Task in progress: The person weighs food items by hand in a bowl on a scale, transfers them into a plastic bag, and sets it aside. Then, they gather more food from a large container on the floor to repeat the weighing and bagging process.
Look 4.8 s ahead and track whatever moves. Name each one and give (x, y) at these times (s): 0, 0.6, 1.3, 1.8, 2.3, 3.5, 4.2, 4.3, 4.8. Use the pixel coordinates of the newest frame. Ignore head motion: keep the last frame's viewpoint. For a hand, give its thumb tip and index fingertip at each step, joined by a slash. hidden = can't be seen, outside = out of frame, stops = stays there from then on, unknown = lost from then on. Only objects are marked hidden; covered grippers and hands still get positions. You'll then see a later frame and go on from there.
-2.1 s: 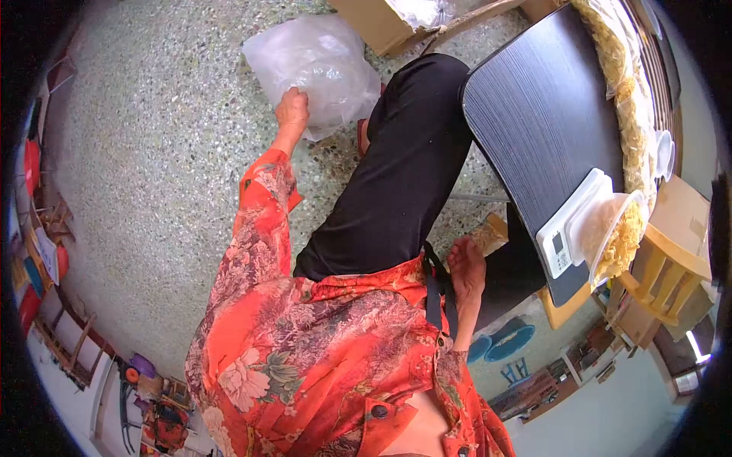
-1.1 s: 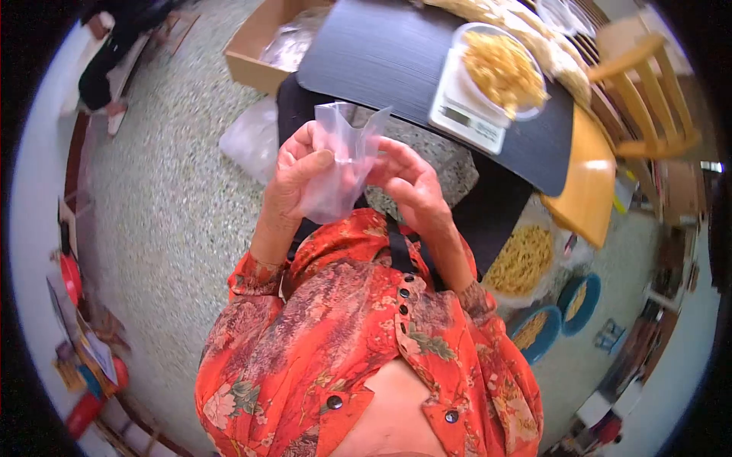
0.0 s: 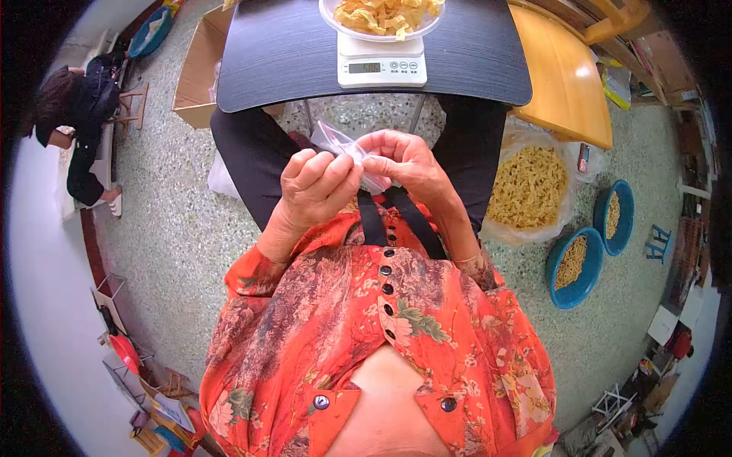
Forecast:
small clear zip bag: (349, 157) (369, 156) (363, 155) (367, 164) (363, 164) (346, 160) (370, 163) (372, 161) (379, 162)
curled yellow food piece: hidden hidden hidden hidden outside outside outside (465, 8) (455, 35)
left hand: (349, 176)/(355, 166) (378, 197)/(368, 183) (364, 193)/(367, 185) (366, 205)/(372, 191) (364, 203)/(369, 190) (363, 193)/(358, 185) (373, 196)/(376, 186) (372, 197)/(377, 186) (376, 202)/(383, 190)
right hand: (363, 160)/(358, 154) (379, 146)/(379, 142) (427, 17)/(435, 13) (438, 11)/(452, 10) outside outside (479, 12)/(471, 17) (479, 21)/(469, 25) (466, 45)/(460, 55)

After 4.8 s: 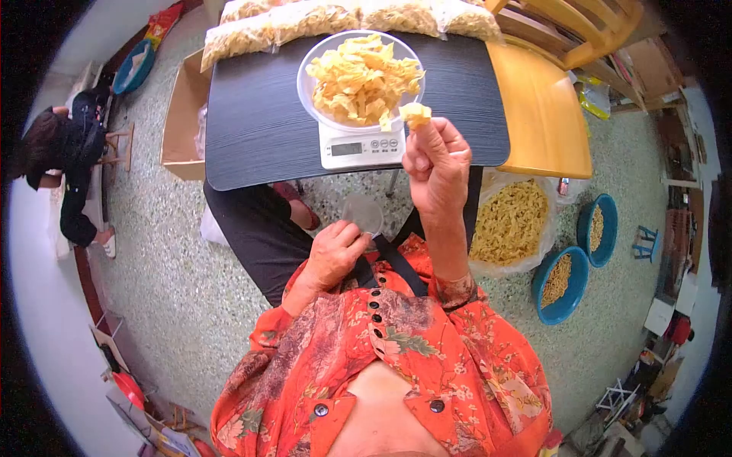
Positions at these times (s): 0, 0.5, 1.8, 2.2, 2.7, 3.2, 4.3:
curled yellow food piece: (415, 113) (416, 125) (391, 129) hidden hidden hidden hidden
left hand: (361, 249)/(366, 239) (360, 247)/(363, 238) (362, 250)/(361, 236) (354, 240)/(355, 236) (349, 239)/(354, 232) (340, 248)/(345, 239) (340, 246)/(349, 239)
right hand: (424, 122)/(420, 130) (422, 132)/(418, 144) (403, 136)/(417, 135) (404, 143)/(406, 139) (362, 253)/(359, 222) (372, 221)/(382, 214) (352, 205)/(346, 184)

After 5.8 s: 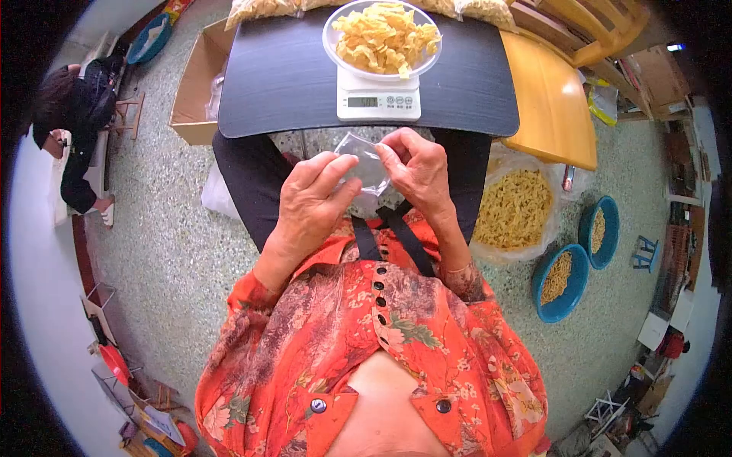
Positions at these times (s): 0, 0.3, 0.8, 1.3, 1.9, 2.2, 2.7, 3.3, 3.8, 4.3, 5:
small clear zip bag: (363, 167) (360, 167) (271, 117) (275, 69) (281, 46) (292, 47) (297, 44) (295, 47) (300, 47) stops
small yellow food piece: hidden hidden hidden hidden outside outside (296, 71) (297, 72) stops
bunch of yellow food strips: hidden hidden hidden hidden hidden hidden hidden hidden (405, 4) outside outside
left hand: (351, 194)/(352, 183) (345, 202)/(344, 191) (271, 158)/(264, 146) (263, 80)/(258, 73) (271, 66)/(273, 56) (279, 58)/(276, 50) (284, 53)/(282, 46) (283, 63)/(280, 54) (288, 60)/(286, 53) (290, 60)/(285, 55) (296, 59)/(293, 52)
right hand: (379, 148)/(384, 148) (385, 144)/(389, 146) (408, 71)/(417, 64) (386, 46)/(387, 22) (424, 4)/(429, 8) outside outside (409, 31)/(405, 9) (416, 13)/(417, 6) outside outside

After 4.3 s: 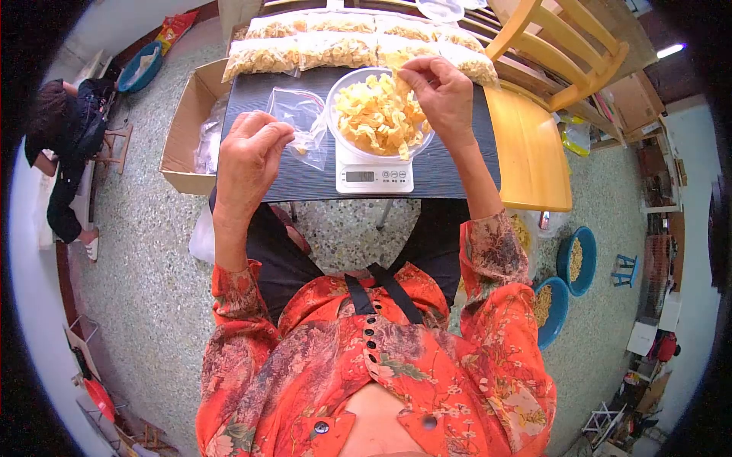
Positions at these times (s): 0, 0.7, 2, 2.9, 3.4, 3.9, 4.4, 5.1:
small clear zip bag: (300, 125) (302, 123) (292, 130) (296, 132) (302, 128) (285, 129) (294, 133) (304, 132)
bunch of yellow food strips: (398, 71) (371, 52) (296, 136) (299, 132) (301, 125) hidden hidden hidden
bunch of yellow food strips: hidden hidden hidden (394, 74) (373, 56) (294, 133) hidden hidden
left hand: (290, 135)/(286, 130) (295, 134)/(293, 129) (288, 144)/(286, 136) (292, 147)/(292, 139) (303, 143)/(300, 136) (284, 142)/(281, 134) (292, 146)/(290, 139) (302, 149)/(302, 139)
right hand: (402, 73)/(406, 68) (376, 50)/(390, 43) (382, 102)/(380, 89) (397, 77)/(396, 73) (403, 55)/(401, 49) (310, 121)/(304, 114) (407, 112)/(413, 103) (408, 100)/(414, 95)

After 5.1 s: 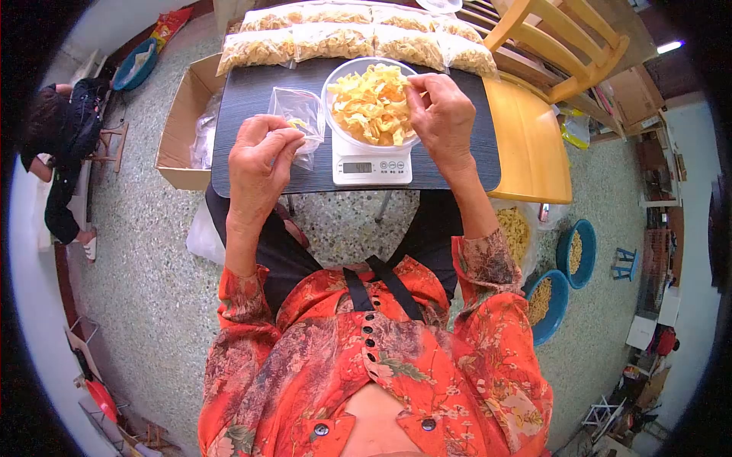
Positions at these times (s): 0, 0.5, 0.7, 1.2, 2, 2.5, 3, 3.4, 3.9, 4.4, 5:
bunch of yellow food strips: (406, 89) (433, 63) (422, 64) (289, 93) hidden hidden hidden hidden hidden hidden hidden
bunch of yellow food strips: hidden hidden hidden hidden hidden hidden (385, 91) (405, 70) (288, 112) (290, 118) (291, 128)
left hand: (297, 142)/(297, 131) (295, 138)/(295, 128) (292, 137)/(292, 126) (293, 137)/(289, 129) (281, 132)/(280, 125) (290, 138)/(290, 131) (295, 142)/(295, 134) (300, 141)/(300, 132) (297, 147)/(294, 136) (295, 144)/(291, 133) (286, 149)/(284, 139)
right hand: (407, 90)/(412, 85) (433, 70)/(437, 68) (423, 67)/(421, 63) (302, 107)/(304, 104) (397, 102)/(399, 90) (367, 119)/(376, 111) (391, 96)/(396, 94) (415, 67)/(412, 74) (302, 118)/(307, 110) (327, 125)/(299, 122) (357, 88)/(340, 87)

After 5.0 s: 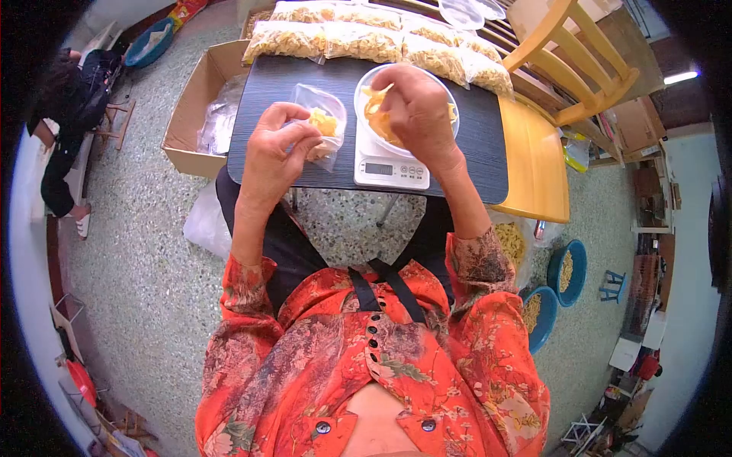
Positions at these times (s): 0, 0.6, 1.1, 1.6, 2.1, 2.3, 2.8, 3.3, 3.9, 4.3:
small clear zip bag: (320, 126) (321, 125) (321, 124) (328, 123) (326, 122) (326, 122) (322, 120) (321, 118) (331, 121) (334, 120)
bunch of yellow food strips: hidden hidden (387, 91) (446, 71) (418, 53) (349, 73) (323, 115) (319, 118) (331, 119) (335, 121)
left hand: (316, 143)/(315, 132) (315, 144)/(315, 135) (319, 143)/(320, 134) (325, 139)/(328, 130) (327, 141)/(328, 132) (328, 143)/(328, 130) (326, 141)/(326, 127) (318, 141)/(316, 129) (315, 141)/(326, 131) (319, 143)/(331, 132)
right hand: (395, 93)/(379, 89) (374, 112)/(376, 81) (393, 98)/(397, 83) (443, 73)/(446, 72) (428, 57)/(429, 54) (364, 78)/(368, 69) (335, 112)/(335, 108) (335, 104)/(325, 90) (412, 101)/(417, 88) (390, 103)/(394, 92)

